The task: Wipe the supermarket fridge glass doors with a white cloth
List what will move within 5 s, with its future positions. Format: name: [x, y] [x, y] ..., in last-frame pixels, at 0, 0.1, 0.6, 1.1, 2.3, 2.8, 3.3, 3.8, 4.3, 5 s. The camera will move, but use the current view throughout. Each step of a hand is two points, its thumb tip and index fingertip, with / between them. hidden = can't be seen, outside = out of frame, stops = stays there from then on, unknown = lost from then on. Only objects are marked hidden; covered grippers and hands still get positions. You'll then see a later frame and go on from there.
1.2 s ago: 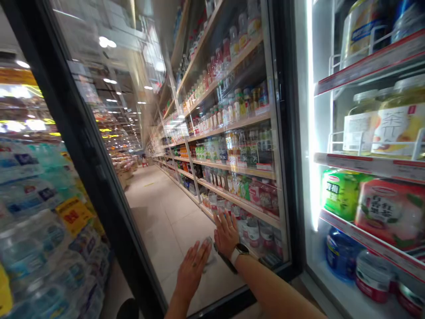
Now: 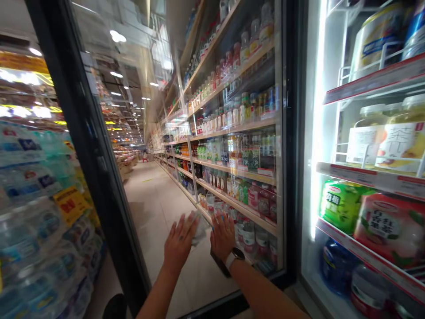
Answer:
white cloth: [195, 229] [191, 216] [202, 250] [191, 202] [225, 218] [218, 208] [227, 212] [227, 240] [186, 186] [191, 226]
left hand: [188, 234]/[197, 222] [187, 224]/[192, 210] [193, 256]/[206, 244] [186, 209]/[190, 193] [219, 222]/[229, 212] [212, 212]/[223, 202] [220, 216]/[232, 208] [221, 245]/[231, 238] [181, 194]/[190, 180] [180, 231]/[195, 222]
right hand: [214, 232]/[212, 216] [215, 232]/[212, 216] [214, 232]/[212, 216] [214, 232]/[212, 216] [233, 206]/[230, 191] stops

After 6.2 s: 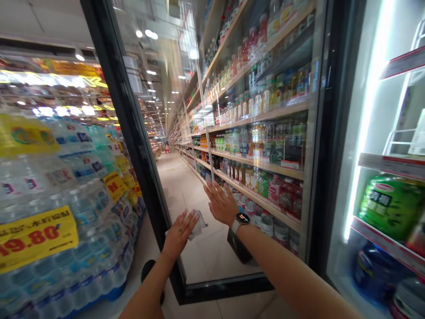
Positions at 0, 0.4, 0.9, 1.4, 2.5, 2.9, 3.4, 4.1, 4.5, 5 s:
white cloth: [196, 224] [186, 191] [195, 216] [197, 207] [205, 195] [198, 188] [213, 189] [204, 190] [215, 192] [221, 195]
left hand: [183, 228]/[197, 217] [178, 199]/[184, 182] [184, 221]/[195, 209] [192, 208]/[195, 199] [201, 204]/[203, 190] [198, 194]/[195, 181] [211, 193]/[210, 182] [203, 193]/[202, 184] [209, 196]/[211, 186] [217, 198]/[218, 188]
right hand: [209, 203]/[204, 188] [210, 204]/[204, 188] [209, 202]/[204, 187] [210, 198]/[205, 183] [230, 194]/[224, 180] [230, 194]/[223, 181] [227, 193]/[221, 180] [226, 189]/[220, 175] stops

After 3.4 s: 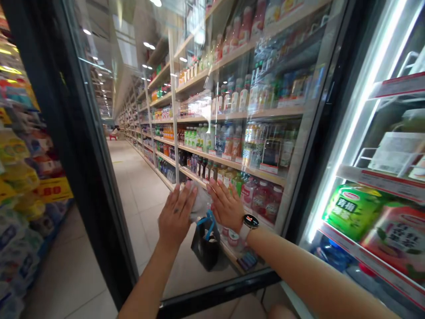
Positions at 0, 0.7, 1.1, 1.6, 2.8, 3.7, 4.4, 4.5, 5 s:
white cloth: [198, 202] [179, 201] [194, 202] [203, 207] [186, 204] [181, 203] [201, 213] [200, 214] [164, 204]
left hand: [193, 207]/[196, 191] [177, 206]/[177, 193] [184, 208]/[189, 195] [195, 211]/[200, 197] [185, 209]/[183, 197] [177, 208]/[176, 196] [195, 218]/[201, 206] [195, 218]/[203, 207] [165, 212]/[157, 199]
right hand: [213, 205]/[206, 188] [209, 197]/[204, 180] stops

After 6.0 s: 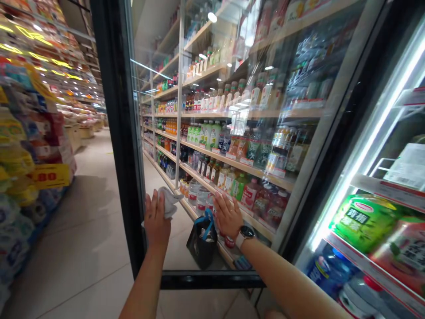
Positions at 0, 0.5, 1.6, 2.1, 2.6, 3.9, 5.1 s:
white cloth: [167, 203] [204, 209] [190, 210] [191, 210] [188, 210] [171, 211] [205, 218]
black-framed glass fridge door: [226, 140] [226, 139] [222, 140] [221, 140] [222, 139] [214, 143] [214, 139]
left hand: [165, 210]/[162, 196] [196, 217]/[203, 207] [184, 215]/[189, 204] [190, 217]/[189, 205] [182, 216]/[187, 205] [173, 212]/[166, 199] [206, 220]/[207, 207]

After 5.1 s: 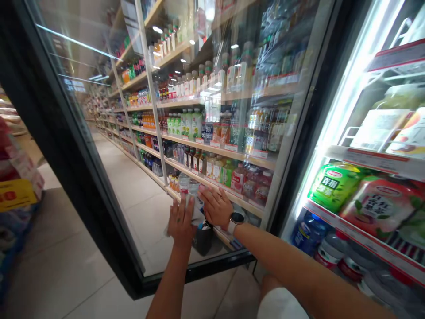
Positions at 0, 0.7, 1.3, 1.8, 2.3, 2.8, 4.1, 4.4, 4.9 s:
white cloth: [191, 212] [168, 210] [176, 213] [165, 211] [192, 213] [165, 210] [200, 217] [172, 216] [181, 217]
left hand: [192, 213]/[191, 200] [168, 212]/[160, 202] [171, 214]/[172, 203] [165, 214]/[156, 204] [183, 217]/[187, 205] [165, 214]/[154, 204] [199, 216]/[198, 204] [167, 217]/[164, 205] [180, 216]/[173, 206]

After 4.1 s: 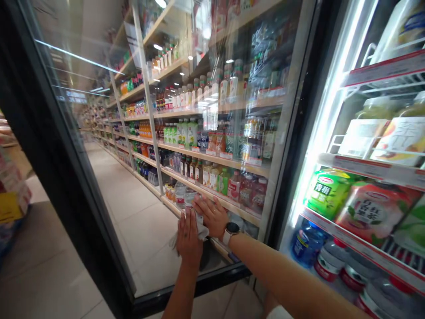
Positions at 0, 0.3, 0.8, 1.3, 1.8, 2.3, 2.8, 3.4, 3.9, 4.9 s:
white cloth: [196, 229] [167, 229] [176, 229] [179, 229] [162, 225] [187, 227] [140, 236] [187, 225] [138, 231] [130, 235]
left hand: [195, 227]/[194, 215] [162, 229]/[159, 217] [175, 228]/[167, 218] [173, 231]/[177, 219] [158, 228]/[142, 220] [179, 229]/[180, 218] [144, 237]/[123, 230] [180, 228]/[181, 216] [144, 235]/[121, 225] [134, 240]/[112, 228]

